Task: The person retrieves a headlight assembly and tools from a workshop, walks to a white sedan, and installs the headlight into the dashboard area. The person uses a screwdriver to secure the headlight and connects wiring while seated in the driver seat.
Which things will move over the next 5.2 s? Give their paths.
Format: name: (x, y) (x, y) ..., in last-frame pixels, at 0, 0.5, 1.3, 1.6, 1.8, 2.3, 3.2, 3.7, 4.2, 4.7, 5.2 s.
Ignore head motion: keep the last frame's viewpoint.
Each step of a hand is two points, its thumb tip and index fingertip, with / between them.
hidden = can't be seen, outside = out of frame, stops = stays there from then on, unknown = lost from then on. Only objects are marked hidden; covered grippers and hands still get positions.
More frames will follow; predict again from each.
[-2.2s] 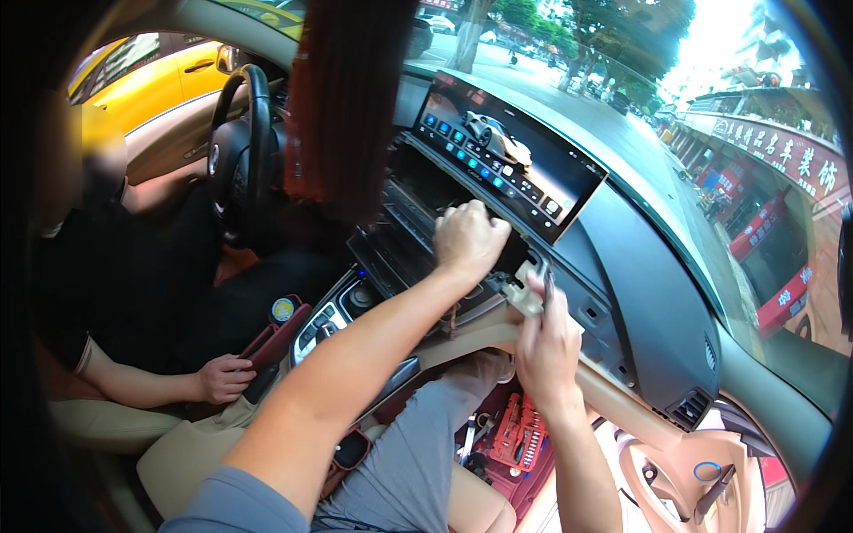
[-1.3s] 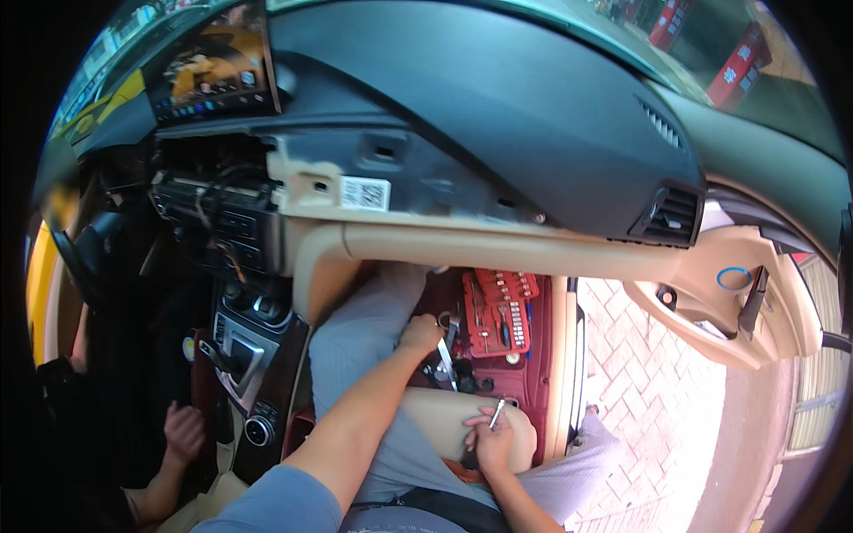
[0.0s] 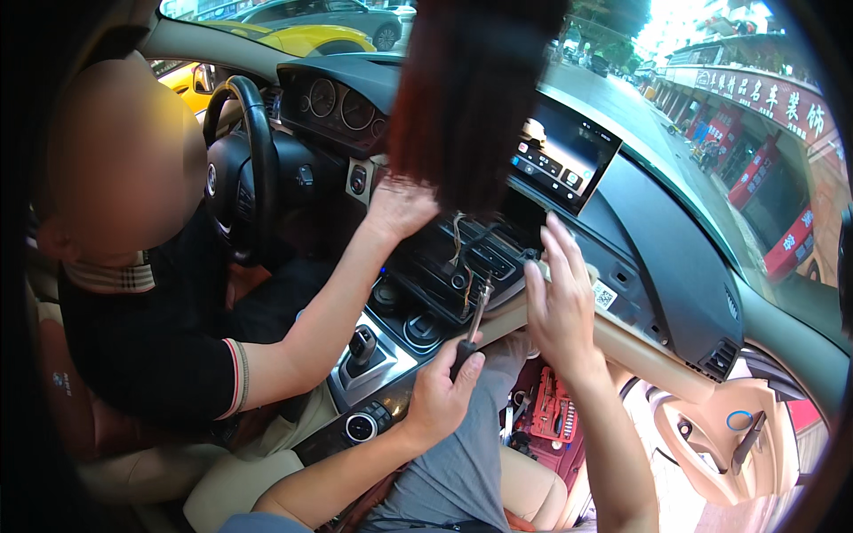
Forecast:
black-handled socket screwdriver: (472, 336) (448, 306) (392, 172) (407, 177) (397, 175) (391, 179) (413, 147) (418, 151) (422, 154) (426, 157) (417, 155)
black LED headlamp with strap: (520, 440) (520, 440) (520, 440) (520, 440) (520, 440) (507, 443) (468, 233) (450, 223) (451, 222) (463, 219) (536, 293)
left hand: (478, 357)/(478, 336) (443, 333)/(437, 302) (387, 185)/(379, 165) (399, 187)/(390, 169) (393, 186)/(384, 166) (387, 191)/(379, 171) (412, 153)/(410, 140) (413, 154)/(408, 146) (420, 159)/(413, 155) (426, 158)/(418, 176) (418, 145)/(400, 169)
right hand: (535, 267)/(548, 235) (517, 253)/(525, 226) (493, 226)/(490, 219) (517, 243)/(511, 235) (557, 340)/(553, 332) (507, 444)/(517, 446) (516, 214)/(505, 211) (488, 203)/(488, 203) (491, 204)/(488, 207) (490, 205)/(478, 210) (571, 280)/(540, 283)

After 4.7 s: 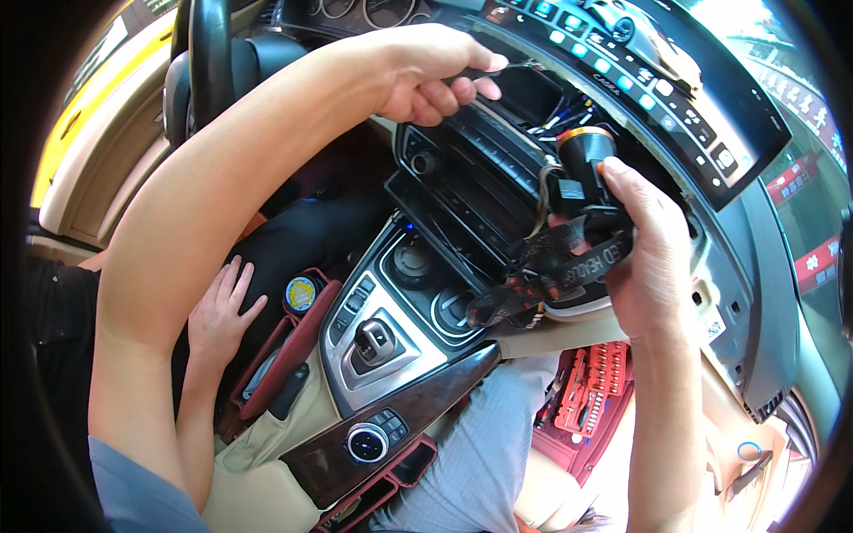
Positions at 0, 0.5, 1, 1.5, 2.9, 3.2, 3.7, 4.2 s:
black-handled socket screwdriver: (496, 68) (480, 65) (475, 63) hidden (486, 66) (486, 70) (498, 71) (493, 66)
black LED headlamp with strap: (585, 184) (706, 347) (708, 372) (675, 389) (610, 409) (582, 406) (585, 401) (582, 399)
left hand: (496, 69)/(481, 94) (482, 50)/(450, 81) (466, 77)/(444, 56) (466, 59)/(452, 45) (482, 71)/(463, 55) (482, 80)/(463, 66) (495, 81)/(472, 69) (488, 77)/(466, 60)
right hand: (617, 165)/(583, 165) (716, 326)/(664, 310) (711, 351)/(666, 331) (682, 374)/(637, 354) (672, 354)/(603, 341) (660, 346)/(598, 332) stops

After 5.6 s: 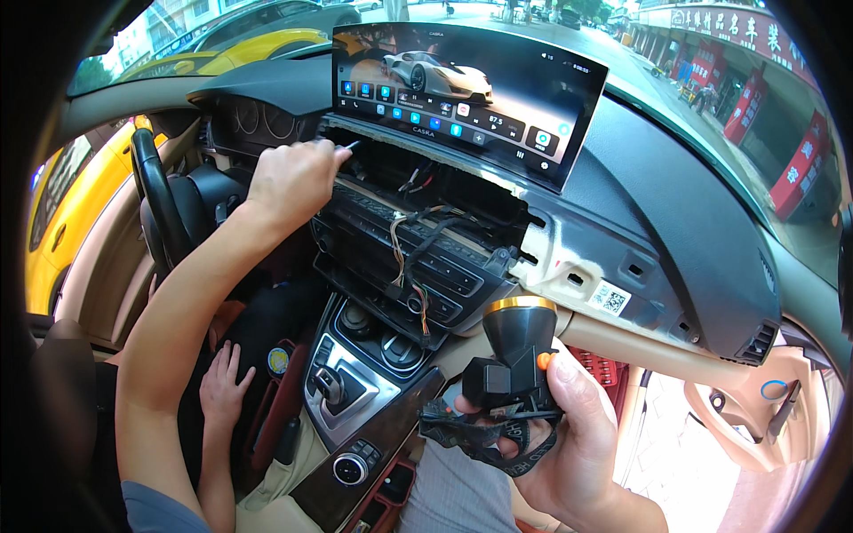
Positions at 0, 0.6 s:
left hand: (339, 148)/(323, 150) (324, 154)/(338, 130)
right hand: (568, 345)/(504, 343) (532, 397)/(499, 354)

